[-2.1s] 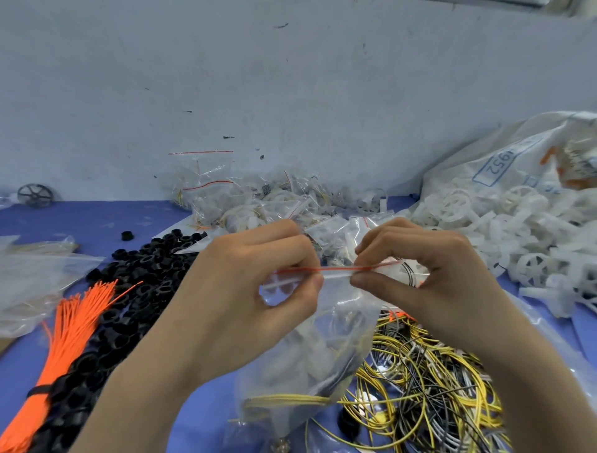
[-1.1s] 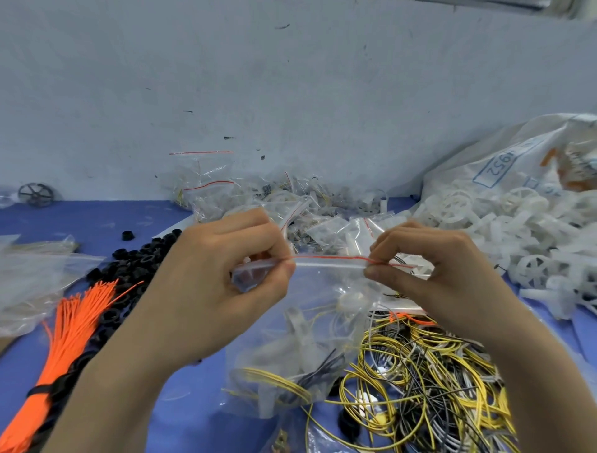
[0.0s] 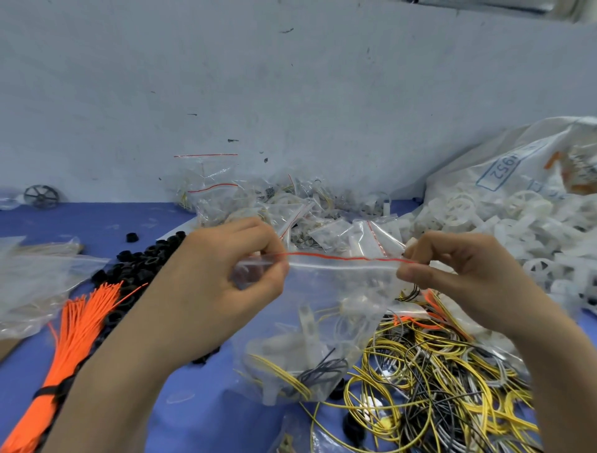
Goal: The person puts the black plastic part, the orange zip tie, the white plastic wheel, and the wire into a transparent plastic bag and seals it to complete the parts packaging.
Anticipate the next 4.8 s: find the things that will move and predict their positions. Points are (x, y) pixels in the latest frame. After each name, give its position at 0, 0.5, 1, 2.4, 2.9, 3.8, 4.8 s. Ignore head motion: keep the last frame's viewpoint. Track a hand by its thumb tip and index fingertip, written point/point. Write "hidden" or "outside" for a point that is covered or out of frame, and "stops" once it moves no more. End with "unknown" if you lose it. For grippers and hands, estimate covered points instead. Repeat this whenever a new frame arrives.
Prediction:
clear zip bag filled with white wheels and yellow and black wires: (312, 332) (310, 352) (306, 333) (257, 205) stops
clear zip bag with red seal line: hidden hidden hidden (23, 283) (30, 217) (217, 253) (224, 250)
left hand: (290, 263)/(284, 277) (337, 298)/(324, 309) (297, 242)/(286, 261) (76, 299)/(79, 293) (61, 208)/(74, 207) (145, 221)/(142, 214) (210, 250)/(219, 212)
right hand: (406, 272)/(406, 279) (345, 298)/(350, 303) (305, 338)/(283, 326) (359, 239)/(351, 231) (324, 232)/(312, 224) (278, 235)/(289, 215) (248, 238)/(257, 244)

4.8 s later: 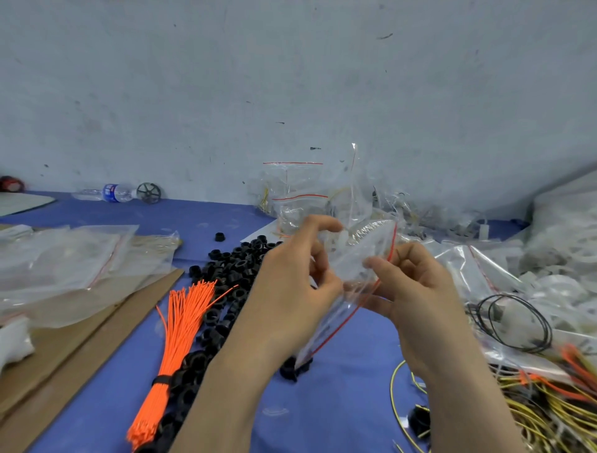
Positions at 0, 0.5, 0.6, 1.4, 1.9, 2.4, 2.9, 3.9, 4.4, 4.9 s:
clear zip bag with red seal line: (350, 276) (293, 253) (299, 267) (350, 314) (353, 287) (331, 279) (360, 288) (400, 312) (403, 316) (403, 317)
black plastic ring part: hidden (298, 350) (303, 349) (363, 292) (351, 301) (331, 294) hidden hidden hidden hidden
small clear packet of metal parts: hidden hidden hidden hidden (439, 264) (439, 258) (464, 219) (392, 344) (397, 348) (395, 349)
bunch of orange zip tie and yellow wire: hidden hidden hidden hidden hidden hidden hidden (595, 394) (565, 364) (590, 387)
left hand: (330, 271)/(353, 235) (290, 257)/(304, 234) (296, 276)/(316, 252) (349, 297)/(374, 239) (331, 288)/(354, 238) (313, 274)/(338, 226) (341, 280)/(363, 228) (362, 285)/(381, 222) (362, 291)/(392, 228) (362, 295)/(395, 235)
right hand: (367, 262)/(380, 270) (295, 357)/(294, 354) (303, 354)/(295, 354) (353, 289)/(343, 277) (406, 301)/(406, 293) (416, 276)/(426, 273) (412, 199)/(408, 198) (591, 373)/(569, 373) (559, 369)/(563, 375) (585, 389)/(573, 369)

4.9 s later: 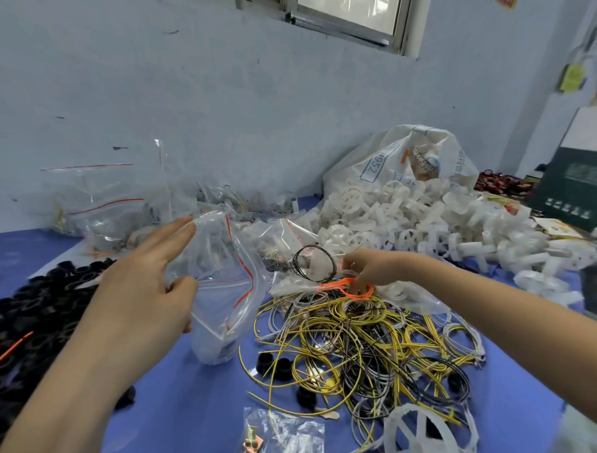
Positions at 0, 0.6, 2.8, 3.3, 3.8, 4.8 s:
clear zip bag with red seal line: (219, 285) hidden (241, 293) (248, 298) (256, 302) hidden
small clear packet of metal parts: (217, 313) hidden (235, 321) hidden hidden hidden
bunch of orange zip tie and yellow wire: (353, 288) (358, 248) (414, 184) (346, 238) (246, 318) hidden
right hand: (350, 290)/(344, 281) (359, 245)/(351, 233) (401, 197)/(399, 192) unknown

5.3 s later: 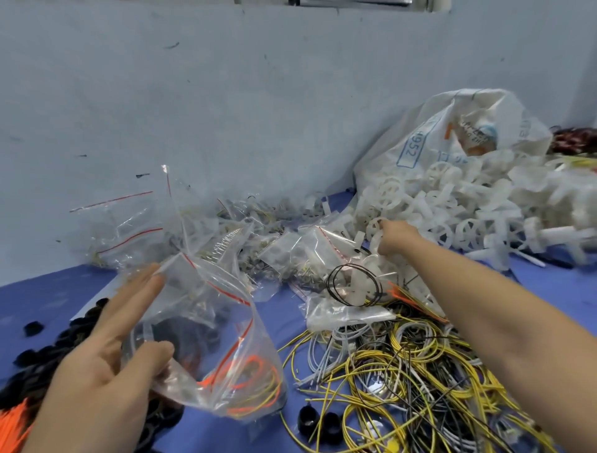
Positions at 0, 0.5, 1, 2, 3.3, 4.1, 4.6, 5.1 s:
clear zip bag with red seal line: hidden (217, 337) (213, 344) (242, 346) (193, 414) (194, 390) (203, 399) (213, 386)
bunch of orange zip tie and yellow wire: hidden (241, 387) (242, 387) (242, 401) (212, 448) (186, 421) (189, 442) (189, 415)
white plastic wheel with shaft: hidden hidden (413, 245) (320, 88) (157, 323) (239, 266) (194, 324) (205, 427)
white plastic spoked wheel: hidden hidden hidden (179, 143) hidden outside (208, 445) outside
right hand: (388, 246)/(383, 225) (389, 252)/(403, 237) (404, 247)/(423, 239) unknown

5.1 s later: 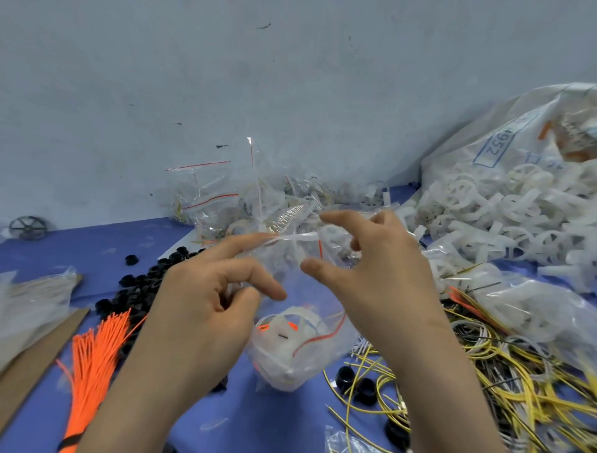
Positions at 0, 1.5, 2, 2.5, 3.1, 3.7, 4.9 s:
clear zip bag with red seal line: (297, 313) (291, 336) (305, 342) (298, 353) (306, 361) (302, 354) (299, 364)
bunch of orange zip tie and yellow wire: (278, 329) (285, 392) (297, 395) (293, 398) (296, 403) (295, 399) (274, 409)
white plastic wheel with shaft: (289, 341) (290, 351) (305, 351) (298, 356) (306, 364) (302, 355) (303, 379)
white plastic spoked wheel: (283, 366) (279, 380) (293, 380) (286, 385) hidden hidden (279, 422)
left hand: (241, 295)/(291, 297) (276, 298)/(283, 237) (290, 307)/(285, 274) (289, 303)/(276, 316) (311, 314)/(298, 330) (291, 303)/(280, 311) (275, 288)/(273, 296)
right hand: (297, 258)/(314, 202) (259, 297)/(246, 228) (287, 288)/(259, 227) (284, 302)/(256, 252) (295, 310)/(289, 275) (279, 304)/(286, 303) (305, 289)/(306, 290)

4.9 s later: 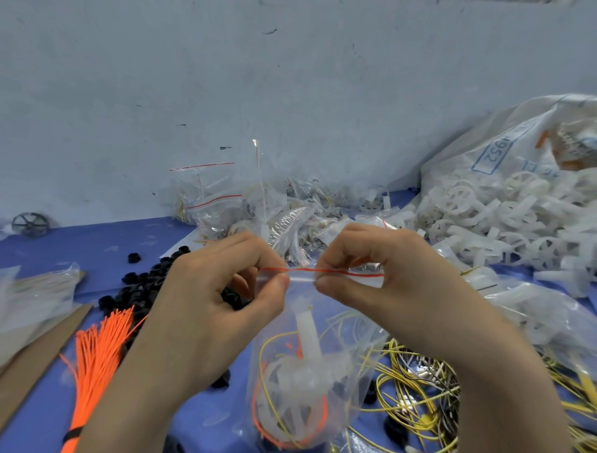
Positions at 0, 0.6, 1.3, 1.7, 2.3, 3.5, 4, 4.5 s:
clear zip bag with red seal line: (308, 355) (305, 361) (305, 359) (307, 357) (303, 351) (293, 345) (292, 351) (289, 354)
bunch of orange zip tie and yellow wire: (285, 397) (281, 403) (284, 405) (288, 398) (286, 396) (281, 390) stops
white plastic wheel with shaft: (312, 369) (305, 373) (311, 373) (313, 374) (315, 374) (313, 383) (308, 370) (310, 380)
left hand: (287, 282)/(283, 291) (298, 290)/(293, 297) (304, 287)/(295, 299) (289, 284)/(278, 298) (274, 283)/(265, 289) (236, 277)/(233, 274) (281, 294)/(276, 302) (279, 290)/(267, 302)
right hand: (313, 285)/(316, 286) (292, 288)/(290, 288) (303, 290)/(308, 291) (316, 283)/(323, 285) (323, 282)/(332, 284) (335, 271)/(408, 281) (319, 271)/(336, 283) (297, 284)/(306, 294)

